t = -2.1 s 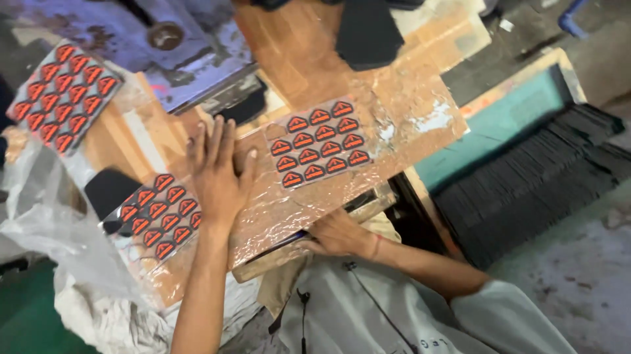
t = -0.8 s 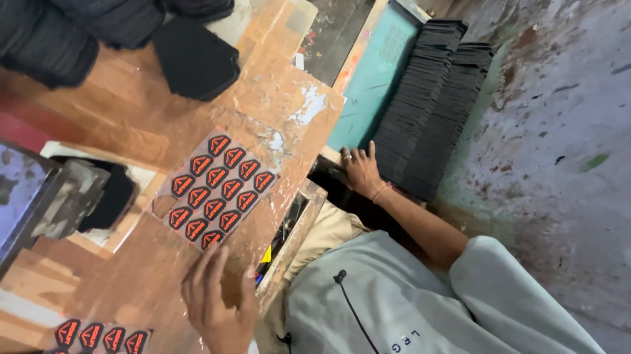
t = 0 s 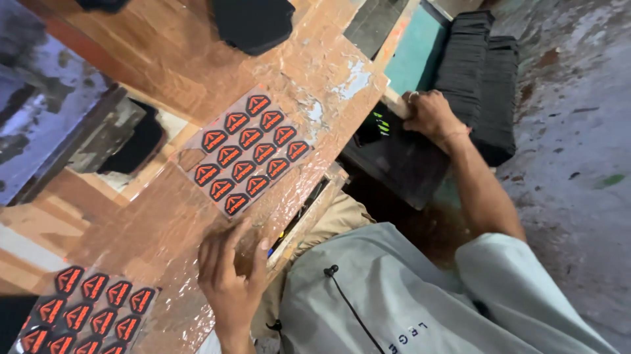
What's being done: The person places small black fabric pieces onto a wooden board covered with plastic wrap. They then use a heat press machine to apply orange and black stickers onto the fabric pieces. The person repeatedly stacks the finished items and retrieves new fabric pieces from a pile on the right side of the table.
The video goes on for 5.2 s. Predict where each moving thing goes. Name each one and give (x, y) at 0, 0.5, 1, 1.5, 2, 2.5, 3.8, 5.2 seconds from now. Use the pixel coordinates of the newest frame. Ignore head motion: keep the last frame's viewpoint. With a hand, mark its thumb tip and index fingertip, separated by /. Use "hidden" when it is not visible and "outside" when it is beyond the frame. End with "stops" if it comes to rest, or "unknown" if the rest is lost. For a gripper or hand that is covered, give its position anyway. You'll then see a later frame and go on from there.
teal screen frame loaded with black fabric: (444, 84) (446, 87) (449, 95) (447, 93) (449, 85) (450, 78) (466, 70) (418, 121)
brown tape roll: hidden hidden hidden hidden hidden hidden (309, 67) (393, 77)
left hand: (261, 238)/(245, 221) (263, 240)/(245, 224) (263, 239)/(247, 222) (262, 241)/(245, 223) (327, 231)/(321, 213) (355, 174)/(351, 149) (318, 75)/(310, 83) (382, 94)/(392, 80)
right hand: (406, 124)/(403, 101) (377, 146)/(378, 127) (376, 141)/(372, 130) (374, 146)/(370, 132) (368, 150)/(370, 130) (368, 146)/(367, 128) (382, 133)/(388, 118) (338, 167)/(341, 165)

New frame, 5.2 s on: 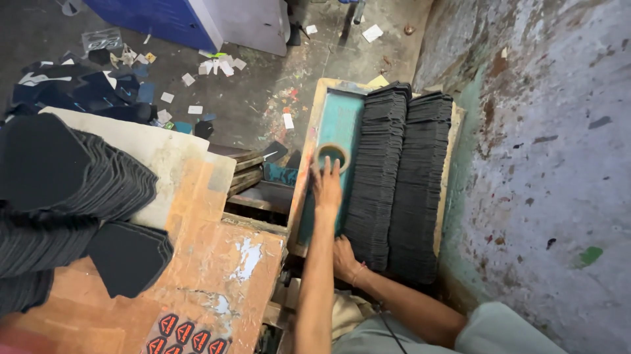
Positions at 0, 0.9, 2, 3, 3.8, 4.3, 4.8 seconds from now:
teal screen frame loaded with black fabric: (377, 182) (375, 175) (328, 236) stops
brown tape roll: (331, 159) (314, 168) stops
orange and black sticker sheet: (184, 339) (184, 339) outside outside outside stops
left hand: (331, 176)/(333, 160) outside outside outside outside outside outside
right hand: (324, 256)/(327, 251) (323, 259)/(324, 246) outside outside outside outside outside

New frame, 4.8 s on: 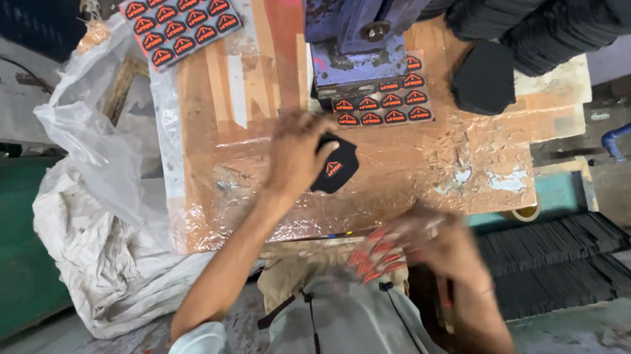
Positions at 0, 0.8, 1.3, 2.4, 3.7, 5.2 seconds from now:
orange and black sticker sheet: (383, 98) (377, 105) (335, 135) (216, 165) (216, 165) (205, 176)
orange and black sticker sheet: (380, 252) (465, 177) (477, 175) (477, 175) (352, 149) (343, 138)
black fabric piece: (333, 103) (326, 79) (282, 114) (173, 149) (173, 149) (152, 159)
black fabric piece: hidden hidden (486, 79) (347, 102) (342, 100) (317, 113)
left hand: (339, 156)/(337, 132) (342, 101)/(306, 52) (298, 135)/(283, 105) (338, 145)/(327, 109) (327, 152)/(325, 108) (183, 159)/(121, 133)
right hand: (411, 234)/(401, 232) (505, 150)/(523, 139) (483, 117)/(499, 114) (356, 142)/(360, 108) (383, 140)/(382, 131) (401, 151)/(402, 134)

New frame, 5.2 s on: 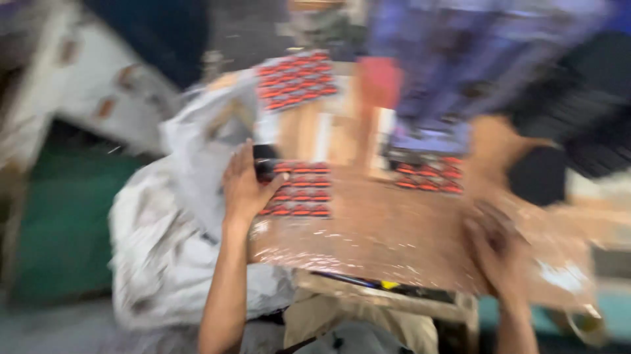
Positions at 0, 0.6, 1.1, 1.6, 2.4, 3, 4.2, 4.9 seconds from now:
orange and black sticker sheet: (296, 189) (430, 220) hidden hidden (539, 275) (539, 275) (575, 293) (456, 170)
orange and black sticker sheet: (426, 172) (426, 172) (426, 172) (426, 172) (410, 184) (318, 199) (302, 196) (302, 196)
black fabric piece: (265, 162) (387, 196) (382, 203) hidden hidden hidden hidden hidden
black fabric piece: (404, 158) (404, 158) (404, 158) (404, 158) (392, 147) (301, 174) (292, 171) (292, 171)
black fabric piece: hidden hidden hidden hidden (550, 191) (433, 224) (435, 169) (424, 169)
left hand: (285, 170)/(251, 137) (389, 221)/(382, 195) (387, 221)/(369, 167) (249, 162)/(216, 148) (397, 175)/(388, 140) (308, 192)/(280, 155) (412, 205)/(412, 171) (410, 202)/(408, 164)
right hand: (473, 224)/(477, 209) (435, 220)/(427, 200) unknown

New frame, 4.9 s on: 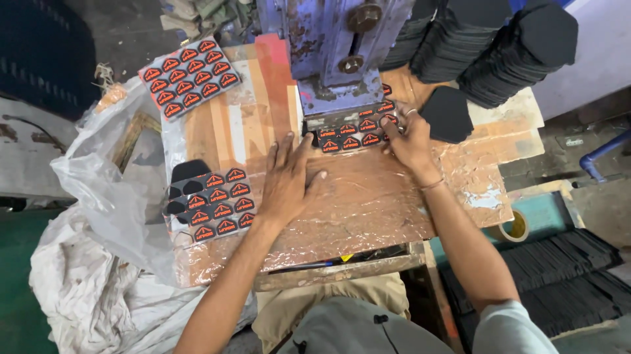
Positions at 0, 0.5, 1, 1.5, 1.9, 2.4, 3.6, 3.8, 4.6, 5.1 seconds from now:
orange and black sticker sheet: (355, 128) (356, 122) (357, 119) (360, 120) (360, 120) (360, 120) (344, 120) (311, 152) (210, 192) (210, 192)
orange and black sticker sheet: (211, 207) (211, 207) (211, 207) (190, 236) (331, 195) (353, 263) (451, 180) stops
black fabric piece: (189, 185) (189, 185) (189, 185) (149, 219) (310, 173) (328, 189) hidden hidden hidden hidden
black fabric piece: (320, 137) (316, 135) (318, 134) (320, 135) (320, 135) (320, 135) (307, 131) (269, 147) (168, 192) (168, 192)
black fabric piece: hidden hidden hidden hidden hidden hidden hidden (447, 109) (331, 135) (331, 131)
left hand: (323, 173)/(308, 137) (323, 171)/(317, 139) (321, 171)/(315, 141) (179, 233)/(158, 224) (300, 179)/(274, 153) (332, 173)/(325, 172) (327, 132)/(296, 85) (284, 163)/(267, 139) (314, 170)/(297, 134) (323, 169)/(314, 138)
right hand: (383, 119)/(384, 103) (382, 114)/(387, 101) (383, 115)/(390, 113) (404, 185)/(406, 168) (349, 180)/(342, 167) (386, 258)/(379, 255) (449, 156)/(470, 128) (450, 140)/(456, 121) (335, 179)/(343, 138) (344, 169)/(347, 132)

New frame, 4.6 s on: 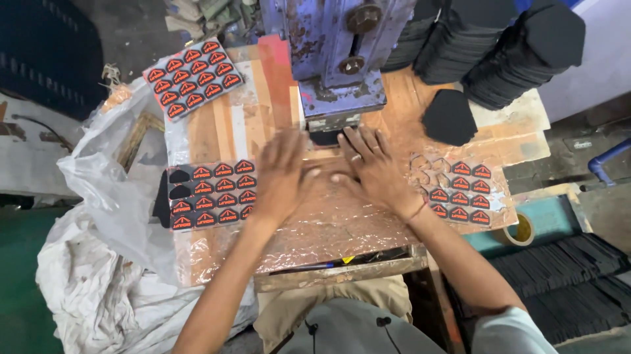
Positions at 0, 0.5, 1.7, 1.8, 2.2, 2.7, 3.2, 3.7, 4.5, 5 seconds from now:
orange and black sticker sheet: (213, 195) (213, 195) (213, 195) (213, 195) (213, 195) (213, 195) (197, 204) (324, 200) (423, 191) (433, 172)
orange and black sticker sheet: (454, 190) (454, 190) (344, 128) stops
black fabric piece: (172, 197) (172, 197) (172, 197) (172, 197) (172, 197) (172, 197) (159, 199) (280, 204) (312, 168) hidden
left hand: (314, 170)/(297, 134) (323, 169)/(314, 138) (318, 168)/(312, 138) (317, 168)/(310, 137) (319, 166)/(312, 136) (319, 167)/(312, 138) (182, 213)/(142, 195) (290, 210)/(264, 180) (341, 190)/(338, 177) (223, 159)/(200, 137)
right hand: (335, 180)/(343, 138) (344, 169)/(347, 132) (368, 120)/(371, 107) (368, 120)/(372, 110) (366, 119)/(376, 97) (368, 120)/(375, 108) (396, 172)/(398, 156) (343, 207)/(338, 187) (431, 203)/(433, 196) (457, 181)/(466, 173)

